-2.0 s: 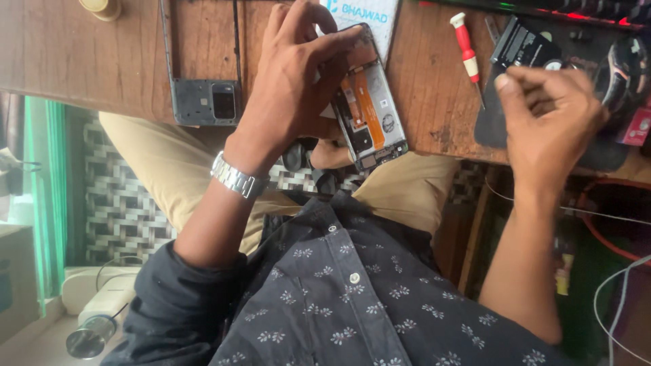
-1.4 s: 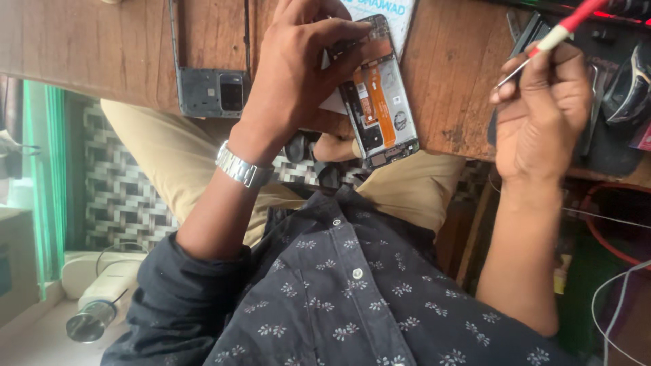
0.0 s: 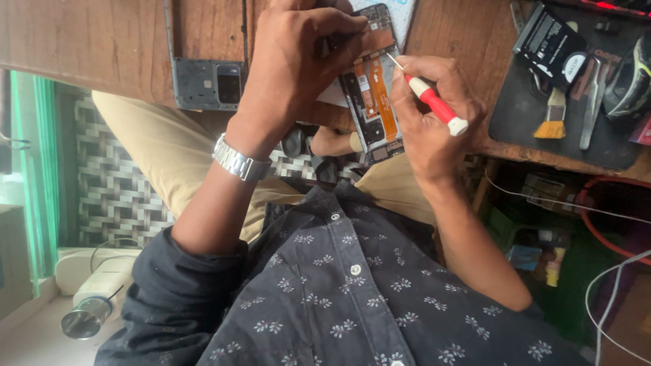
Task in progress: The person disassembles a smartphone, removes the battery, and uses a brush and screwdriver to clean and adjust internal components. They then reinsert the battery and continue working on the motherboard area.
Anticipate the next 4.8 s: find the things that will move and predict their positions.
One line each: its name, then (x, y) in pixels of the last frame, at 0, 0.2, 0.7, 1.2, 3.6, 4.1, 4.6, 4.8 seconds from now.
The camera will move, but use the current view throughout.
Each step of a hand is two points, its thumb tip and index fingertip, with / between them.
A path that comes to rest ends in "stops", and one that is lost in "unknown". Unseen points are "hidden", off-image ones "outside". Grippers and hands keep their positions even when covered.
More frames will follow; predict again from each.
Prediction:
red and white screwdriver: (425, 93) (421, 93) (428, 91) (444, 89) (426, 86) (424, 77) (410, 73) (409, 74)
opened smartphone with exposed motherboard: (373, 85) (371, 87) (373, 85) (375, 83) (370, 83) (371, 83) (384, 78) (388, 71)
left hand: (363, 42)/(361, 20) (362, 37)/(360, 20) (367, 37)/(364, 20) (368, 36)/(364, 18) outside/(243, 15) (348, 96)/(336, 64) (365, 104)/(353, 74) (379, 103)/(327, 32)
right hand: (402, 71)/(410, 64) (400, 73)/(409, 68) (403, 70)/(412, 67) (415, 62)/(424, 66) (391, 64)/(402, 52) (394, 50)/(387, 39) (376, 50)/(381, 36) (371, 53)/(377, 37)

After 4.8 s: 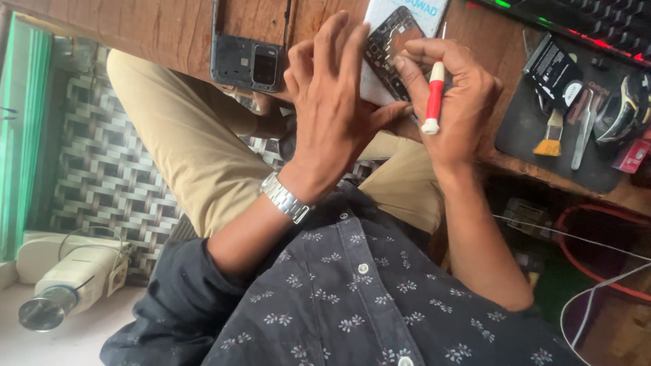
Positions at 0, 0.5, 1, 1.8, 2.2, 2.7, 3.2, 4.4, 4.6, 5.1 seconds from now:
red and white screwdriver: (436, 83) (445, 80) (445, 76) (464, 89) (450, 79) (427, 79) (445, 80) (468, 79) (471, 77) (476, 76)
opened smartphone with exposed motherboard: (417, 78) (413, 76) (415, 77) (420, 73) (423, 71) (421, 68) (423, 68) (430, 72) stops
left hand: (403, 108)/(367, 34) (402, 101)/(367, 29) (401, 103)/(366, 30) (397, 98)/(366, 34) (393, 98)/(381, 16) (395, 97)/(380, 22) (398, 93)/(379, 24) (400, 96)/(381, 31) (399, 97)/(379, 31) (401, 98)/(376, 29)
right hand: (403, 61)/(412, 46) (401, 62)/(413, 47) (399, 63)/(411, 47) (435, 57)/(439, 50) (424, 53)/(431, 39) (415, 58)/(413, 49) (432, 50)/(433, 41) (435, 57)/(438, 35) (435, 60)/(441, 36) (438, 62)/(445, 39)

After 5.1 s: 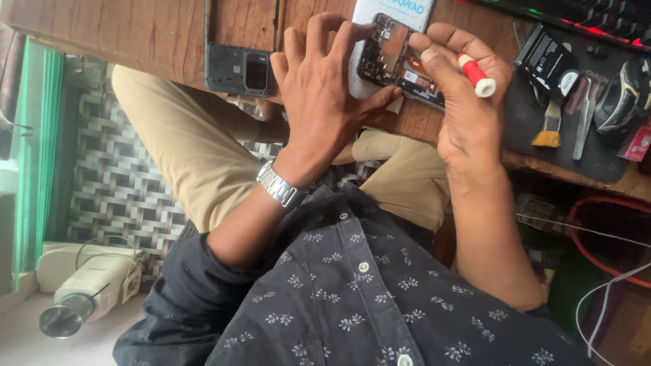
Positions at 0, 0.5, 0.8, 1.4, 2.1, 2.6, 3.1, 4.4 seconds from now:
red and white screwdriver: (469, 67) (458, 83) (443, 90) (423, 98) (445, 80) (427, 96) (451, 84) (454, 72)
left hand: (394, 93)/(364, 26) (394, 91)/(363, 25) (394, 92)/(367, 11) (390, 91)/(364, 13) (390, 89)/(364, 12) (387, 88)/(360, 14) (386, 87)/(369, 13) (390, 79)/(368, 4)
right hand: (429, 55)/(435, 32) (426, 57)/(431, 35) (418, 67)/(416, 52) (420, 69)/(402, 57) (415, 61)/(410, 53) (420, 76)/(408, 67) (433, 67)/(422, 56) (429, 68)/(419, 50)

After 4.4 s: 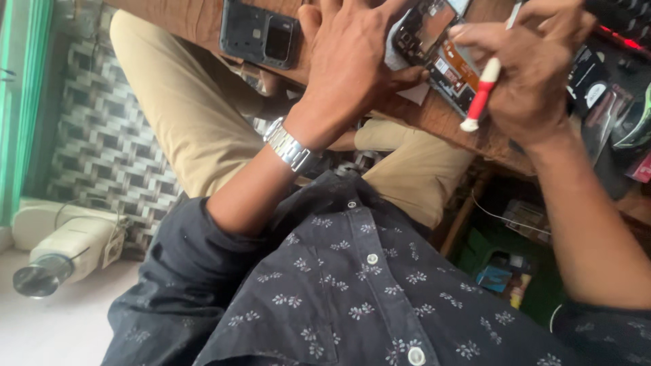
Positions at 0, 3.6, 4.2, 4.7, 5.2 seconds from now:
red and white screwdriver: (491, 71) (497, 97) (511, 87) (522, 66) (522, 69)
opened smartphone with exposed motherboard: (450, 55) (447, 62) (428, 53) (448, 46) (432, 50)
left hand: (423, 70)/outside (410, 58)/(388, 6) (406, 60)/(398, 21) (419, 54)/outside (402, 59)/(412, 7)
right hand: (464, 63)/(459, 43) (490, 71)/(487, 53) (490, 55)/(485, 39) (502, 34)/(504, 8) (502, 36)/(497, 19)

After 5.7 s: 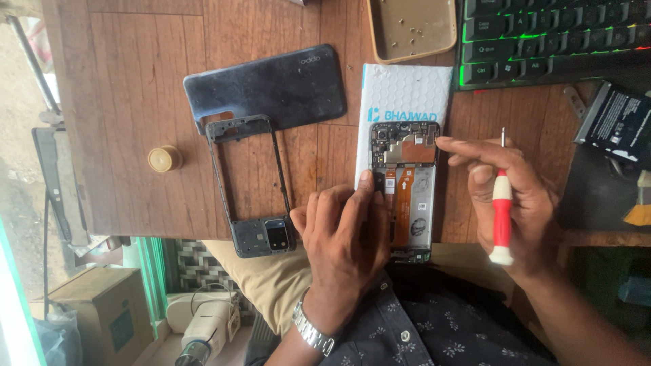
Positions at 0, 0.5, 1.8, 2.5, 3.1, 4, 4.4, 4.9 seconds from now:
red and white screwdriver: (503, 196) (532, 197) (509, 208) (476, 198) (482, 196) (486, 195) (484, 197) (494, 201)
left hand: (380, 201)/(369, 170) (380, 201)/(369, 171) (379, 204)/(366, 175) (379, 204)/(368, 173) (381, 204)/(369, 173) (381, 207)/(369, 176) (381, 208)/(369, 177) (383, 211)/(371, 185)
right hand: (472, 173)/(458, 154) (509, 166)/(484, 151) (469, 171)/(453, 154) (447, 170)/(433, 153) (448, 161)/(437, 149) (454, 161)/(442, 151) (453, 164)/(441, 153) (459, 172)/(444, 157)

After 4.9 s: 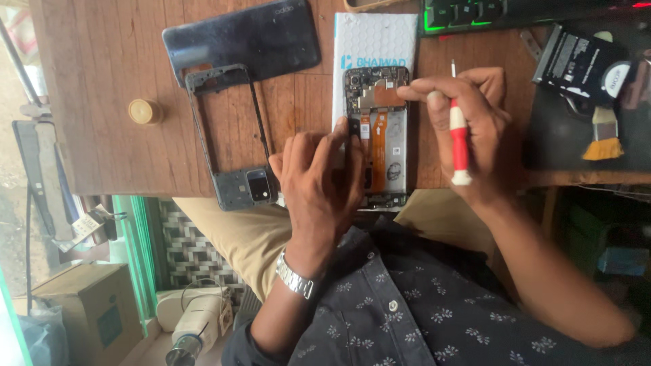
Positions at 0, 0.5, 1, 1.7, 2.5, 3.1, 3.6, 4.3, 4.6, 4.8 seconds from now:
red and white screwdriver: (458, 124) (454, 133) (455, 140) (467, 84) outside outside outside (514, 124) (498, 131) (498, 131)
left hand: (358, 148)/(345, 121) (358, 154)/(345, 125) (363, 154)/(348, 127) (368, 140)/(372, 91) (392, 141)/(364, 92) (355, 141)/(363, 104) (356, 144)/(363, 111) (356, 147)/(361, 104) stops
right hand: (424, 96)/(412, 89) (424, 104)/(416, 95) (426, 109)/(413, 99) (424, 56)/(432, 50) outside outside outside (499, 116)/(505, 81) (464, 120)/(493, 75) (510, 132)/(549, 70)

